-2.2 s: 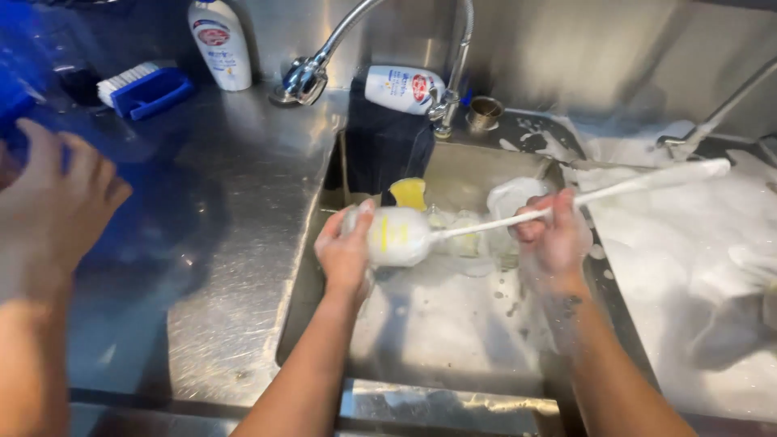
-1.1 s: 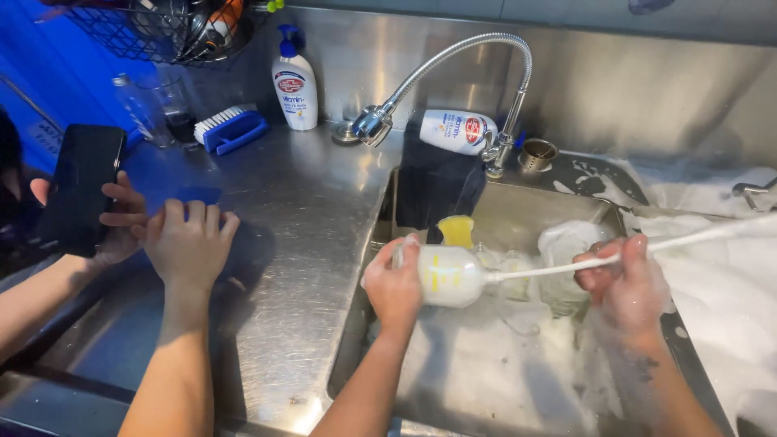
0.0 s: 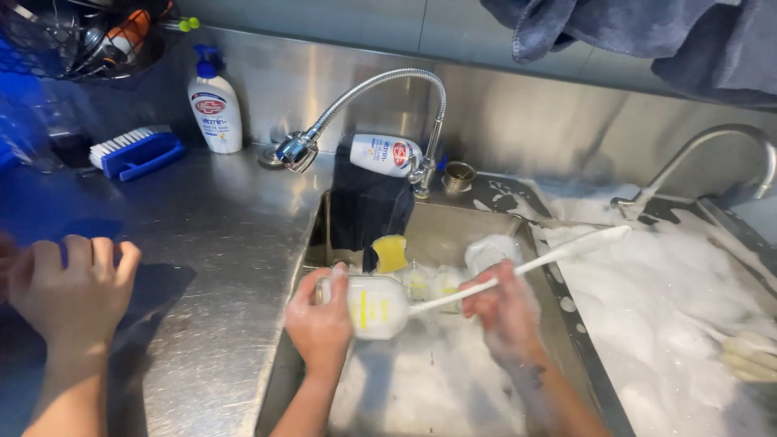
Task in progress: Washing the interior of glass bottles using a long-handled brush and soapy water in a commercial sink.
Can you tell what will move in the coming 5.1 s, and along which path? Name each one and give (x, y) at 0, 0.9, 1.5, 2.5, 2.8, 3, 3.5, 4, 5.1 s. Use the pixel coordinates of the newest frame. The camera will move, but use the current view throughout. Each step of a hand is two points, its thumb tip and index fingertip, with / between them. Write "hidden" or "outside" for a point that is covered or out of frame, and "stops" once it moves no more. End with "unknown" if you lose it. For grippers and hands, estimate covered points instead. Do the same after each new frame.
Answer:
flat glass bottle with yellow print: (369, 306) (377, 300) (406, 309) (371, 300) (369, 297) (382, 295) (368, 288) stops
long-handled white bottle brush: (498, 282) (480, 298) (518, 295) (491, 281) (501, 280) (501, 286) (497, 281) (520, 280) (484, 286)
left hand: (346, 270)/(342, 278) (363, 270)/(341, 269) (378, 294)/(377, 286) (353, 269)/(344, 273) (348, 266)/(337, 269) (356, 266)/(346, 269) (337, 262)/(335, 265) stops
right hand: (506, 265)/(481, 288) (515, 289)/(493, 297) (534, 279)/(505, 291) (493, 266)/(465, 287) (509, 265)/(484, 282) (514, 277)/(489, 289) (508, 266)/(490, 274) (529, 266)/(505, 278) (488, 279)/(485, 291)

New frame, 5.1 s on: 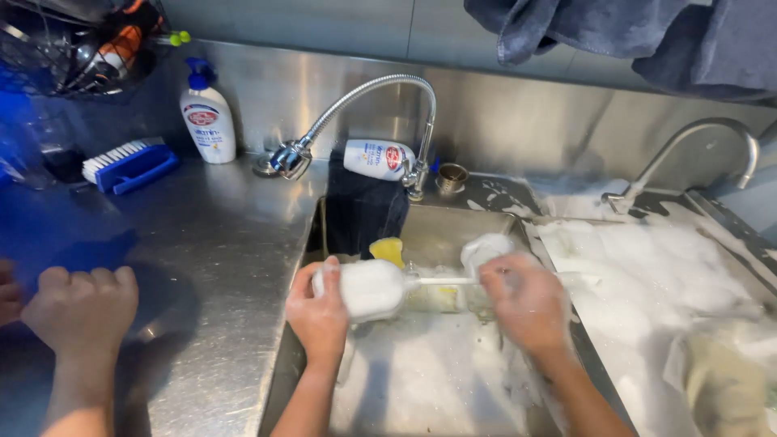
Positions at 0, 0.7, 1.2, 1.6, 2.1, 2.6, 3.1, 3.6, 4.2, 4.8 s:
flat glass bottle with yellow print: (365, 288) (378, 300) (367, 305) (367, 302) (369, 320) (378, 318) (380, 312) (378, 314) (369, 310) (372, 308)
long-handled white bottle brush: (476, 280) (484, 331) (477, 333) (482, 320) (484, 342) (496, 341) (493, 341) (492, 346) (498, 327) (509, 315)
left hand: (329, 264)/(329, 270) (340, 264)/(342, 269) (326, 270)/(333, 274) (335, 270)/(343, 268) (344, 278)/(349, 287) (349, 276)/(352, 272) (355, 275)/(355, 267) (355, 274)/(349, 269) (328, 266)/(339, 309) (332, 268)/(337, 299)
right hand: (480, 273)/(477, 285) (457, 302)/(452, 308) (449, 316)/(450, 302) (436, 318)/(439, 323) (437, 335)/(445, 343) (445, 330)/(446, 333) (445, 327)/(447, 330) (449, 334)/(452, 337) (452, 336)/(454, 331) (465, 334)/(476, 337)

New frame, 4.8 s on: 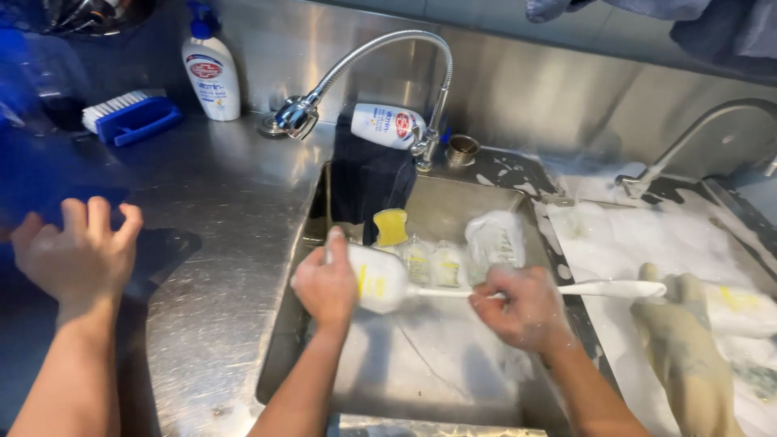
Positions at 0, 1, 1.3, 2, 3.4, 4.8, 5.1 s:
flat glass bottle with yellow print: (373, 278) (380, 278) (381, 287) (385, 281) (370, 273) (388, 283) (382, 292)
long-handled white bottle brush: (510, 293) (511, 294) (490, 313) (511, 296) (507, 299) (510, 293) (505, 316)
left hand: (334, 236)/(338, 267) (340, 237)/(349, 263) (341, 236)/(344, 262) (344, 238)/(347, 261) (331, 236)/(337, 260) (326, 240)/(363, 255) (357, 235)/(358, 253)
right hand: (464, 308)/(474, 311) (482, 302)/(481, 297) (458, 309)/(453, 300) (478, 302)/(472, 297) (480, 297)/(478, 301) (471, 296)/(471, 302) (458, 311)/(451, 312)

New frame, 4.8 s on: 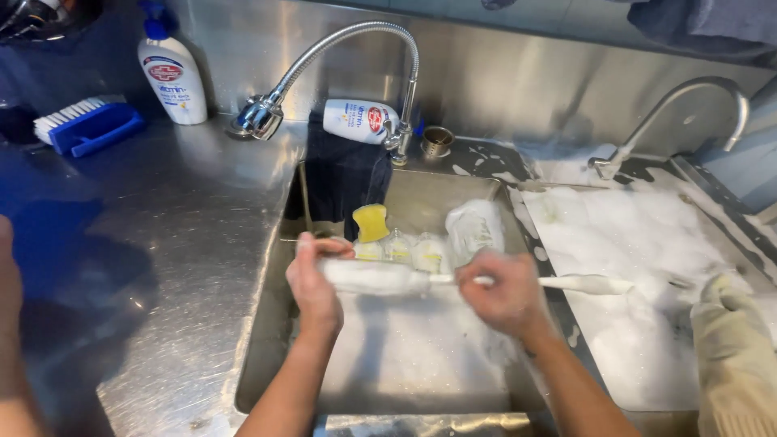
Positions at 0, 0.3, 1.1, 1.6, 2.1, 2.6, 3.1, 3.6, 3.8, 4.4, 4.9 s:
flat glass bottle with yellow print: (370, 278) (365, 287) (357, 274) (347, 268) (356, 257) (370, 275) (355, 272) (349, 261) (344, 252) (356, 246) (346, 219)
long-handled white bottle brush: (490, 280) (486, 303) (484, 304) (473, 287) (489, 274) (499, 286) (494, 287) (481, 286) (478, 280) (469, 308) (457, 315)
left hand: (305, 239)/(344, 252) (336, 232)/(340, 249) (349, 231)/(335, 240) (336, 232)/(325, 240) (329, 229)/(327, 235) (353, 255)/(338, 242) (341, 238)/(330, 237) (326, 234)/(309, 226) (329, 234)/(307, 221) (370, 233)/(373, 232) (377, 221)/(365, 231)
right hand: (453, 286)/(453, 292) (440, 302)/(434, 303) (452, 302)/(452, 306) (455, 299)/(445, 288) (470, 279)/(458, 263) (462, 289)/(455, 282) (467, 293)/(454, 278) (480, 284)/(463, 243) (480, 274)/(458, 254) (418, 300)/(416, 294) (420, 292)/(422, 296)

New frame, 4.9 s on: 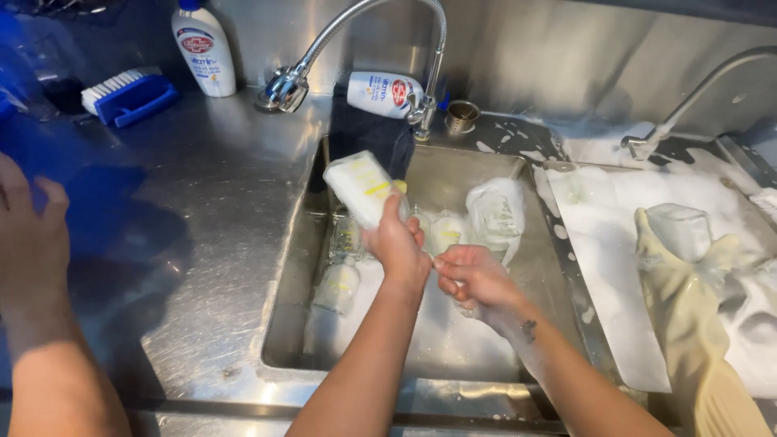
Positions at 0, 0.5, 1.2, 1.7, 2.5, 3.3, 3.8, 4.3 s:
flat glass bottle with yellow print: (365, 191) (331, 192) (367, 189) (390, 213) (408, 226) (439, 248) (413, 261) (467, 253)
long-handled white bottle brush: (471, 288) (469, 275) (468, 336) hidden hidden hidden hidden hidden
yellow sponge: (399, 187) (399, 187) (399, 187) (416, 241) (441, 320) (466, 280) hidden hidden
left hand: (395, 194)/(383, 203) (362, 183)/(348, 206) (387, 205)/(373, 192) (420, 248)/(411, 229) (421, 231)/(418, 211) (428, 224)/(437, 234) (444, 243)/(461, 240) (495, 283)/(465, 236)
right hand: (435, 265)/(437, 269) (442, 263)/(446, 267) (437, 340)/(429, 334) (414, 208)/(408, 209) (445, 333)/(432, 333) (428, 256)/(430, 256) (418, 258)/(431, 235) (455, 220)/(457, 217)

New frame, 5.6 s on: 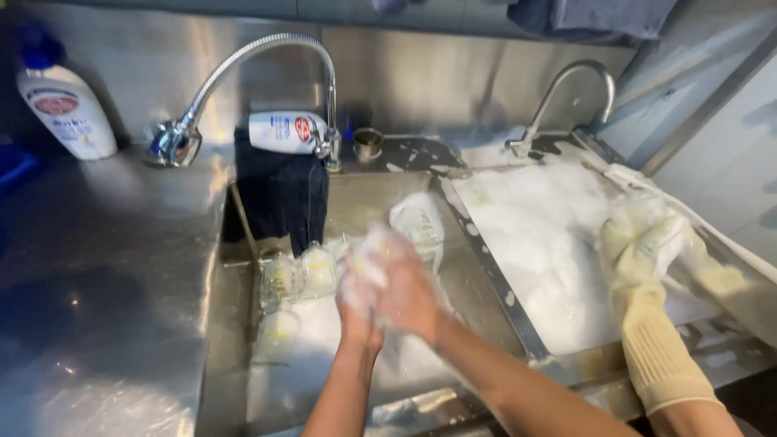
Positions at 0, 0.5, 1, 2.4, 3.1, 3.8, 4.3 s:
flat glass bottle with yellow print: (362, 282) (380, 285) (361, 265) (372, 265) (359, 273) (373, 263) (389, 262)
yellow sponge: (370, 262) (382, 234) (360, 270) (413, 250) (379, 284) (391, 271) (401, 216)
left hand: (356, 251)/(375, 251) (365, 237)/(375, 245) (345, 247)/(390, 241) (390, 253)/(383, 243) (357, 248)/(362, 244) (337, 251)/(381, 241) (392, 248)/(394, 244)
right hand: (364, 275)/(359, 247) (374, 257)/(376, 231) (365, 273)/(361, 244) (401, 249)/(398, 231) (384, 286)/(372, 268) (378, 294)/(362, 262) (406, 236)/(399, 227)

